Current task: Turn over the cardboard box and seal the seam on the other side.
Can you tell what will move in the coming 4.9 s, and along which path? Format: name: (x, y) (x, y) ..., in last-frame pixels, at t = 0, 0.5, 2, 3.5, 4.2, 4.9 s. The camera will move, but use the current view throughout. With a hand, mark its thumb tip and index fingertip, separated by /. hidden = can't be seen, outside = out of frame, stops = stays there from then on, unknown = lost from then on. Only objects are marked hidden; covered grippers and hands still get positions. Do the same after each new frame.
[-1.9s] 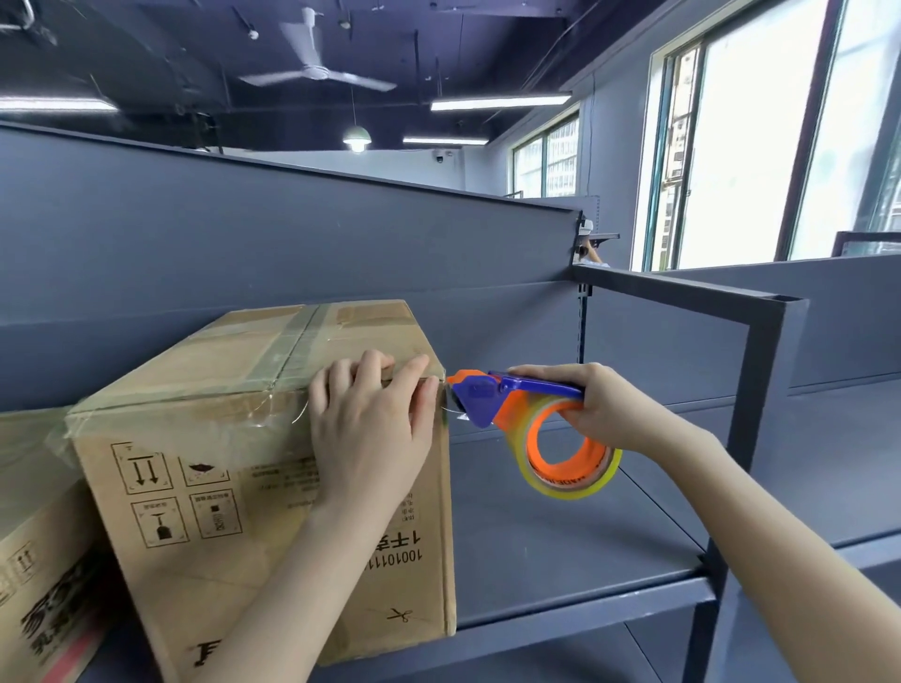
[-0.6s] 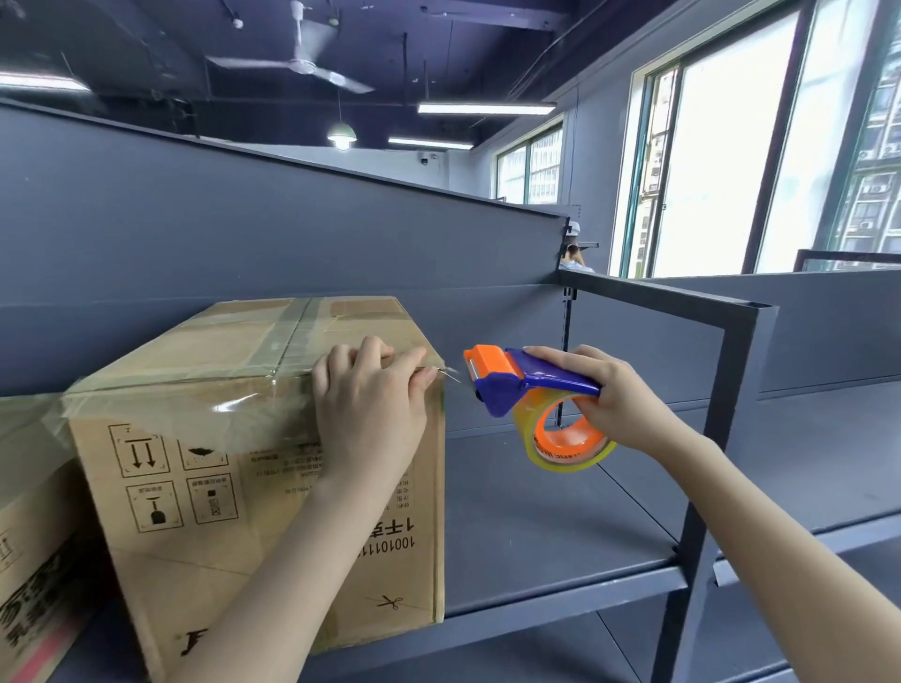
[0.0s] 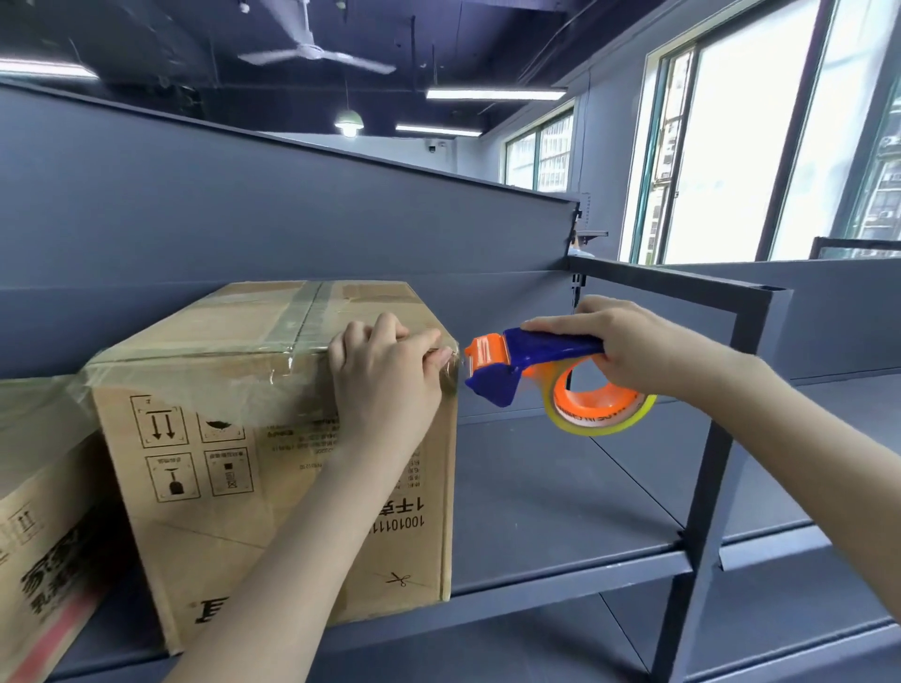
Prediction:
blue and orange tape dispenser: (560, 373) (562, 428) (485, 483) (436, 528) stops
left hand: (439, 338)/(434, 320) (448, 360)/(434, 347) (434, 359)/(459, 332) (311, 377)/(300, 326) (251, 366)/(259, 333) (128, 364)/(137, 325)
right hand: (585, 335)/(515, 312) (569, 390)/(512, 378) (487, 486)/(488, 437) (396, 382)/(377, 321) (353, 350)/(328, 327) (196, 355)/(192, 335)

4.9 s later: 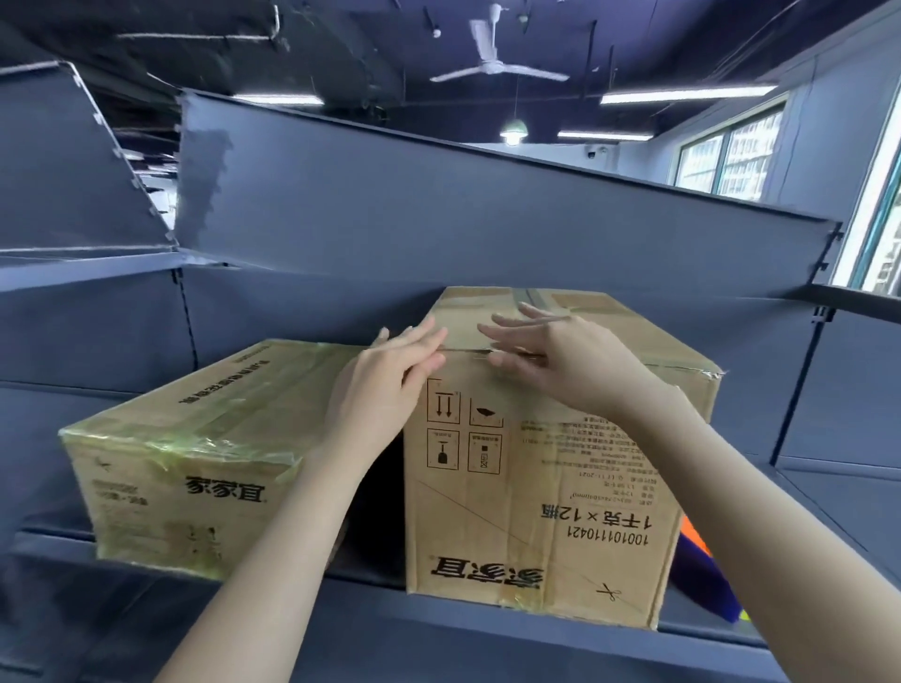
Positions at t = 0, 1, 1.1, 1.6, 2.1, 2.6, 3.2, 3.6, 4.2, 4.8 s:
large brown cardboard box: (552, 453) (552, 453) (552, 453) (552, 453) (552, 453) (538, 445) (564, 455) (565, 453) (544, 458) (533, 459)
left hand: (439, 350)/(443, 319) (402, 367)/(401, 319) (407, 364)/(402, 320) (411, 349)/(428, 331) (465, 355)/(461, 338) (486, 371)/(469, 341) (492, 369)/(497, 337) (499, 402)/(502, 349) (631, 431)/(592, 374) (515, 398)/(518, 358)
right hand: (493, 351)/(479, 332) (423, 356)/(404, 331) (421, 356)/(401, 329) (465, 354)/(438, 322) (528, 359)/(503, 332) (525, 383)/(530, 333) (594, 387)/(612, 356) (573, 363)/(606, 374) (630, 417)/(645, 374) (732, 394)/(724, 357)

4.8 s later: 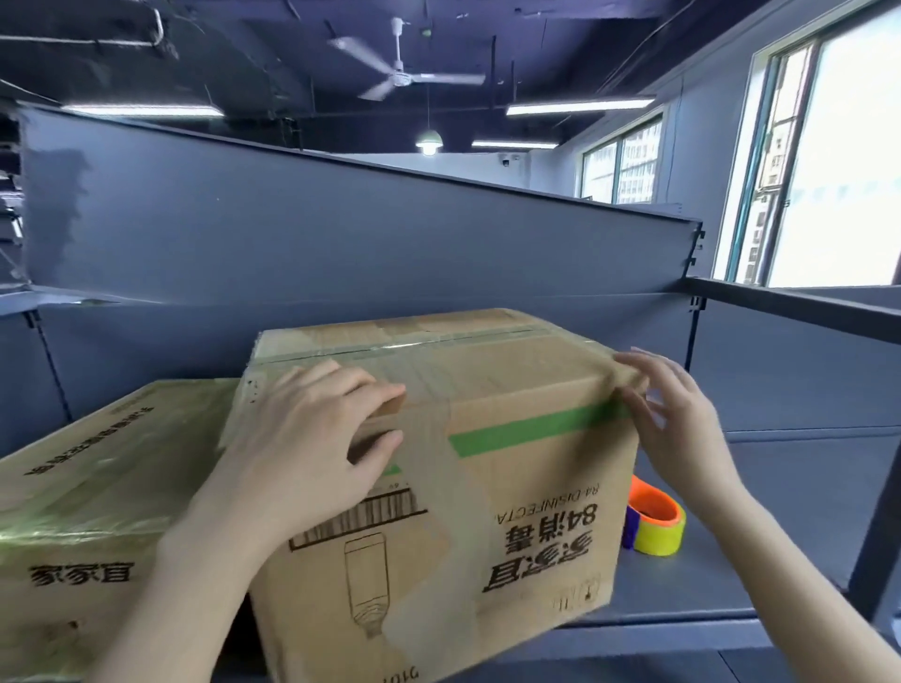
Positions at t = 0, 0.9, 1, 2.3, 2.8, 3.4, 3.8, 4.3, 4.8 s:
large brown cardboard box: (436, 486) (415, 496) (411, 491) (466, 463) (466, 431) (465, 441) (478, 452) (490, 472) (490, 472)
blue and orange tape dispenser: (650, 517) (650, 517) (650, 517) (650, 517) (650, 517) (650, 517) (650, 517) (646, 494) (646, 505)
left hand: (404, 429)/(408, 385) (432, 511)/(451, 391) (417, 512)/(420, 354) (483, 436)/(453, 385) (496, 410)/(471, 366) (493, 383)/(466, 365) (619, 410)/(593, 361) (623, 425)/(614, 365) (671, 471)/(673, 438)
right hand: (618, 393)/(608, 359) (521, 398)/(528, 351) (461, 455)/(473, 366) (573, 416)/(594, 356) (561, 409)/(599, 366) (559, 407)/(598, 360) (604, 458)/(627, 379) (622, 517)/(623, 496) (614, 521)/(609, 502)

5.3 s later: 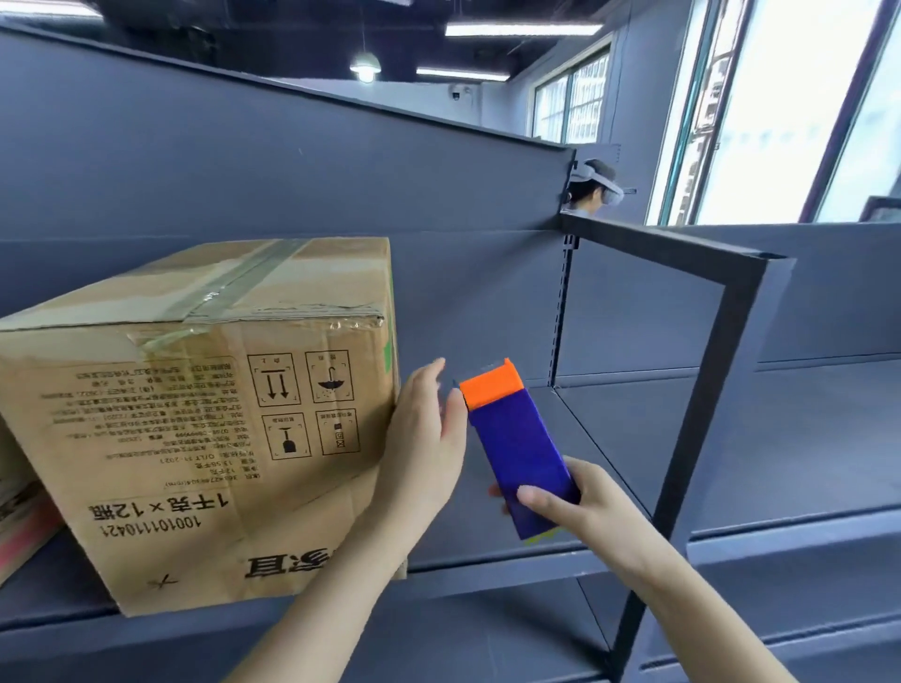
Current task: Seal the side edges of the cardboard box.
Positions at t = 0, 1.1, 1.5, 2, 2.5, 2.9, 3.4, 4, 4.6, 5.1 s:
blue and orange tape dispenser: (521, 453) outside outside outside outside outside (30, 253) (130, 261) (167, 274) (190, 255)
left hand: (453, 384)/(444, 351) (67, 426)/(55, 453) outside outside outside outside (1, 353)/outside (5, 355)/(54, 290) (122, 353)/(104, 312) (113, 352)/(90, 306)
right hand: (511, 489)/(503, 480) outside outside outside/(12, 424) outside/(164, 304) outside/(173, 260) (45, 179)/(59, 178) (203, 233)/(109, 212) (192, 192)/(156, 195) (226, 169)/(158, 172)

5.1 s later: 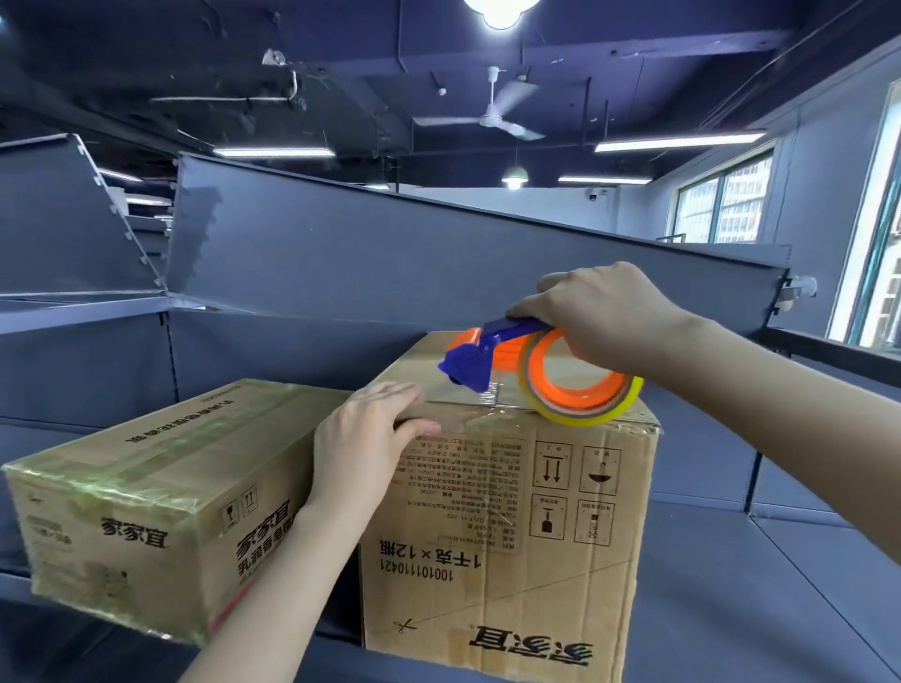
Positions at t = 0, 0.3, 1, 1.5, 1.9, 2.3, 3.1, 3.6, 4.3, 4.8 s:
blue and orange tape dispenser: (545, 366) (639, 368) (688, 388) (777, 416) (799, 448) (764, 475) (719, 515) (676, 588) (680, 623) (694, 628)
left hand: (437, 422)/(420, 385) (441, 422)/(425, 384) (618, 425)/(569, 410) (598, 418)/(574, 382) (636, 440)/(581, 382) (677, 444)/(676, 399) (653, 435)/(666, 432) (653, 426)/(663, 420) (662, 444)/(657, 424) (603, 418)/(601, 391)
right hand: (552, 301)/(499, 300) (647, 308)/(585, 298) (698, 338)/(632, 315) (821, 376)/(734, 345) (847, 414)/(758, 377) (802, 435)/(720, 399) (746, 493)/(706, 450) (704, 663)/(693, 599) (671, 560)/(666, 553) (618, 429)/(595, 391)

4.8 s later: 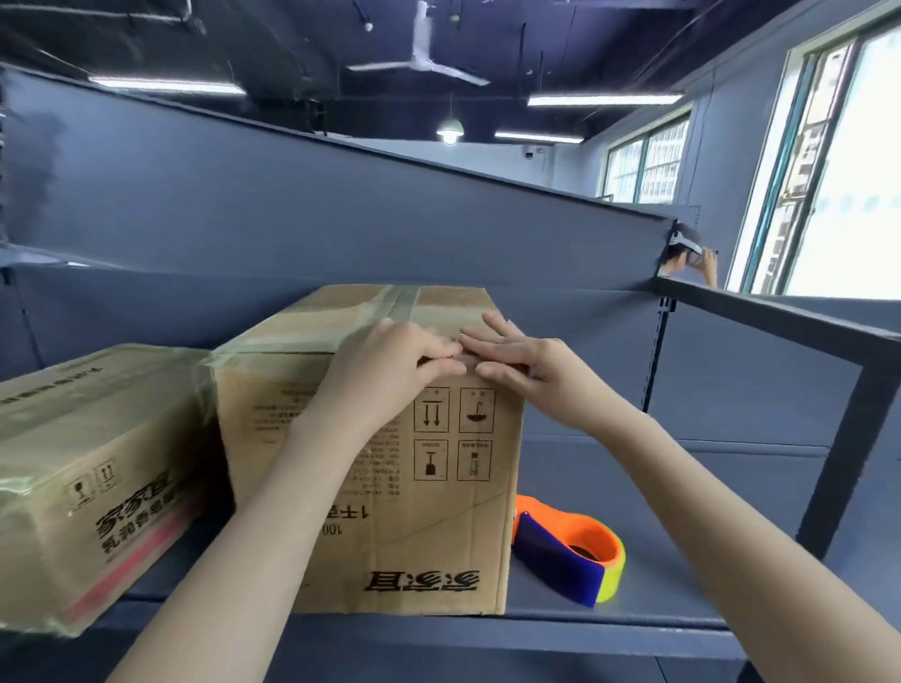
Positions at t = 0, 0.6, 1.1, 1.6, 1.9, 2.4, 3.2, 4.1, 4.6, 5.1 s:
left hand: (463, 359)/(465, 333) (335, 338)/(314, 310) (264, 353)/(244, 311) (201, 367)/(193, 395) (203, 379)/(195, 389) (187, 374)/(187, 378) (330, 357)/(325, 338) (521, 357)/(522, 326) (528, 355)/(524, 330) (499, 358)/(521, 329)
right hand: (478, 370)/(460, 334) (474, 349)/(463, 319) (330, 359)/(317, 323) (216, 358)/(204, 336) (216, 352)/(196, 335) (224, 358)/(195, 339) (341, 347)/(331, 316) (531, 370)/(534, 390) (513, 376)/(531, 390) (518, 362)/(534, 387)

